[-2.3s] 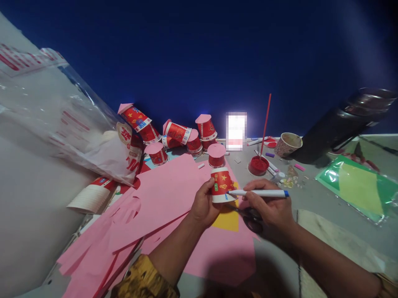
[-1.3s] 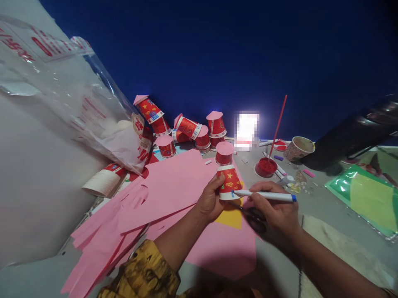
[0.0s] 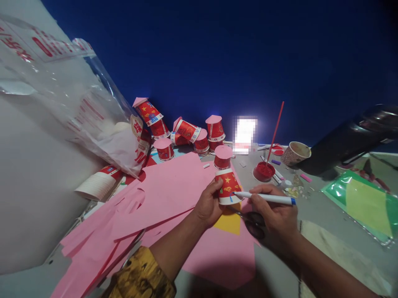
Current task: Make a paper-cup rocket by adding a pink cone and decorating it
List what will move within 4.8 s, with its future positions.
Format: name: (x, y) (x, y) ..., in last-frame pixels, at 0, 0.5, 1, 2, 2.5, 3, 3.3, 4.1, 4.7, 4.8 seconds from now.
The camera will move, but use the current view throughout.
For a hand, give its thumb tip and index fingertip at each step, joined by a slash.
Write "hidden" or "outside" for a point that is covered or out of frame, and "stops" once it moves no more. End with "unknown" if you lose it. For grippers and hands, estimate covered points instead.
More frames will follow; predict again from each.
right hand: (250, 193)/(250, 196) (253, 191)/(254, 194) (254, 190)/(254, 194) (255, 191)/(253, 195) (255, 190)/(254, 194) (256, 190)/(253, 195) (256, 190)/(254, 196) (255, 192)/(256, 202) stops

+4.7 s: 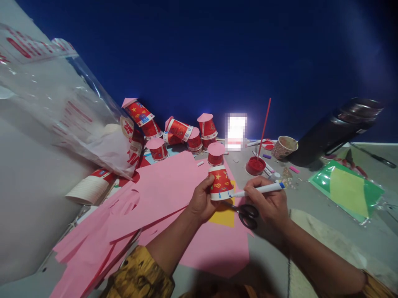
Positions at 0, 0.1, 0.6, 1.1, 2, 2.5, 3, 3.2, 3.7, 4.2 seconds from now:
left hand: (215, 175)/(222, 174) (215, 175)/(221, 174) (217, 176)/(225, 175) (218, 177)/(226, 177) (221, 179)/(226, 176) (220, 179)/(223, 176) (221, 179)/(225, 176) (221, 179)/(225, 176) (223, 180)/(225, 176) (224, 181)/(225, 177)

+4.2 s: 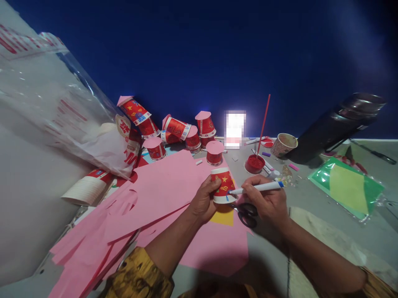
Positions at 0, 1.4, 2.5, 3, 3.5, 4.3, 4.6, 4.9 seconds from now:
right hand: (243, 182)/(244, 191) (242, 187)/(241, 193) (245, 189)/(244, 191) (242, 190)/(240, 195) (243, 188)/(243, 194) (248, 185)/(248, 191) stops

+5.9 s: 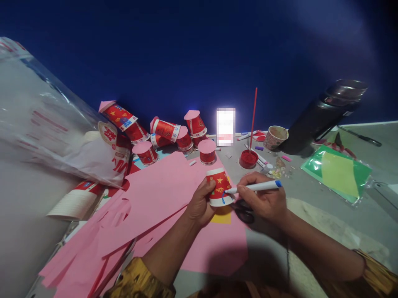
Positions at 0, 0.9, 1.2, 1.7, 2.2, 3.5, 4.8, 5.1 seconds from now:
white marker with blue tip: (254, 187) (253, 188) (256, 185) (255, 185) (256, 185) (255, 187) (258, 187) (254, 170)
left hand: (217, 181)/(219, 177) (217, 180)/(219, 176) (217, 180)/(219, 176) (216, 179)/(220, 175) (212, 177)/(221, 176) (214, 178)/(223, 178) (213, 173)/(226, 179) (211, 173)/(221, 176)
right hand: (238, 187)/(238, 192) (238, 185)/(240, 192) (240, 182)/(243, 190) (241, 181)/(244, 189) (241, 183)/(243, 190) (241, 186)/(243, 195) (242, 184)/(242, 187) (241, 166)/(241, 173)

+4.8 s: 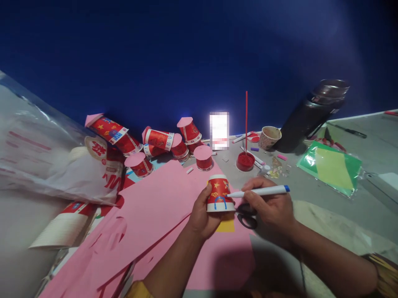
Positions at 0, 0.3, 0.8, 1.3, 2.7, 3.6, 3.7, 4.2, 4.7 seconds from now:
white marker with blue tip: (259, 192) (253, 174) (246, 178) (244, 182) (246, 179) (247, 183) stops
right hand: (242, 190)/(243, 193) (240, 172)/(240, 178) (233, 178)/(235, 184) (227, 185)/(232, 189) (233, 180)/(236, 187) (233, 185)/(236, 191) (233, 185)/(236, 191) stops

